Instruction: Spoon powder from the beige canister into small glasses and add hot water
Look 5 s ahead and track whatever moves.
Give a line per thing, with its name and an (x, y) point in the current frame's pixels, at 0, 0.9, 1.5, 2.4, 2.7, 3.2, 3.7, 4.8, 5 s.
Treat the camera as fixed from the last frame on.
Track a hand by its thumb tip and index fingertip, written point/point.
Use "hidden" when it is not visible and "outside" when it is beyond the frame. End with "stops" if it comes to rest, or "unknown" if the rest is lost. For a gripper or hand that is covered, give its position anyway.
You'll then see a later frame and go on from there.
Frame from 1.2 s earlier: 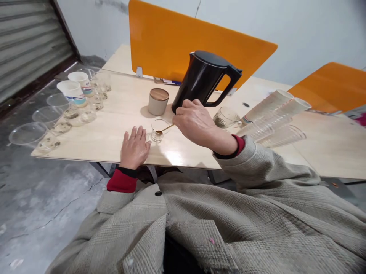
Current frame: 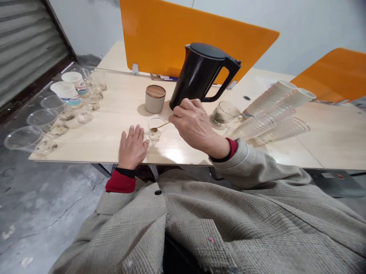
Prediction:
long gold spoon: (164, 124) (166, 125) (249, 87) (238, 108) (235, 112) stops
right hand: (173, 118)/(172, 127) (172, 120)/(171, 129) (271, 86)/(265, 93) (232, 109)/(240, 95) (173, 134)/(179, 120) (160, 141)/(167, 128) stops

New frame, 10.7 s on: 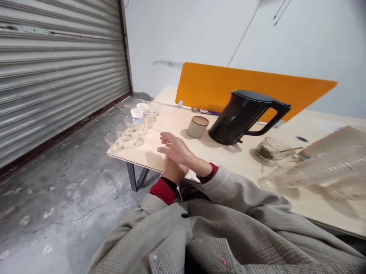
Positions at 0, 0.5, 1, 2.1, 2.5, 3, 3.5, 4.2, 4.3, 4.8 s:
small clear plastic cup: hidden hidden hidden (243, 153) (282, 168) (296, 172) (317, 170) (203, 140) (201, 141) (200, 142)
short stack of clear plastic cups: (272, 180) (272, 180) (272, 180) (236, 160) (276, 175) (281, 178) stops
right hand: (156, 150)/(158, 135) (251, 179)/(248, 167) (332, 195)/(326, 192) (247, 154)/(242, 156) (289, 171)/(284, 173) (301, 174)/(300, 172) (328, 174)/(323, 173) (208, 142)/(203, 144) (205, 142)/(201, 145) (206, 145)/(201, 140)

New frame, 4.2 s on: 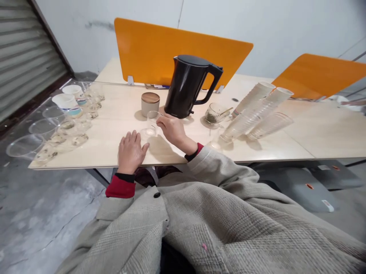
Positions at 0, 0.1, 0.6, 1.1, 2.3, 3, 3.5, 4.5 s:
beige canister: (150, 106) (150, 106) (150, 106) (150, 106) (167, 103) (150, 149) (153, 148) (151, 144)
round wooden lid: (150, 97) (150, 97) (150, 97) (150, 97) (174, 88) (152, 140) (164, 126) (180, 136)
left hand: (146, 144)/(139, 134) (146, 144)/(139, 134) (146, 144)/(139, 134) (146, 144)/(141, 134) (146, 143)/(139, 133) (156, 155)/(146, 133) (160, 157)/(146, 135) (157, 153)/(142, 134)
right hand: (159, 123)/(156, 126) (157, 124)/(155, 127) (159, 126)/(153, 123) (158, 126)/(153, 124) (163, 94)/(169, 77) (142, 151)/(147, 129) (155, 130)/(158, 115) (227, 105)/(234, 101)

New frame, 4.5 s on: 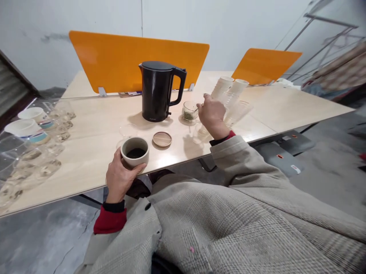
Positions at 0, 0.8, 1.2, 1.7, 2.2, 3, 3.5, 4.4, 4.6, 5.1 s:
long gold spoon: (197, 109) (202, 100) (160, 129) (139, 149) (142, 143) (142, 147) (148, 130) (145, 118) (144, 120) (199, 95)
right hand: (198, 104)/(203, 99) (212, 97)/(209, 98) (176, 116)/(181, 123) (143, 143)/(144, 148) (149, 131)/(154, 137) (147, 137)/(151, 143) (160, 117)/(163, 123) (156, 115)/(152, 118) (152, 116)/(150, 119) (205, 93)/(201, 95)

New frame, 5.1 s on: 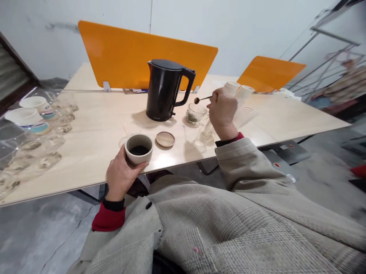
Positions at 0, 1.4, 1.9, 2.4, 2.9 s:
long gold spoon: (206, 98) (192, 113) stops
beige canister: (138, 151) (147, 157) (146, 157) (145, 157) (153, 109)
round wooden lid: (165, 139) (166, 135) (148, 149) (147, 150) (155, 98)
left hand: (144, 161)/(125, 144) (153, 166)/(135, 148) (157, 165)/(137, 149) (156, 166)/(137, 147) (126, 155)/(117, 147)
right hand: (212, 96)/(208, 98) (161, 146)/(160, 126) (144, 165)/(138, 140) (142, 169)/(135, 142) (149, 111)/(147, 86)

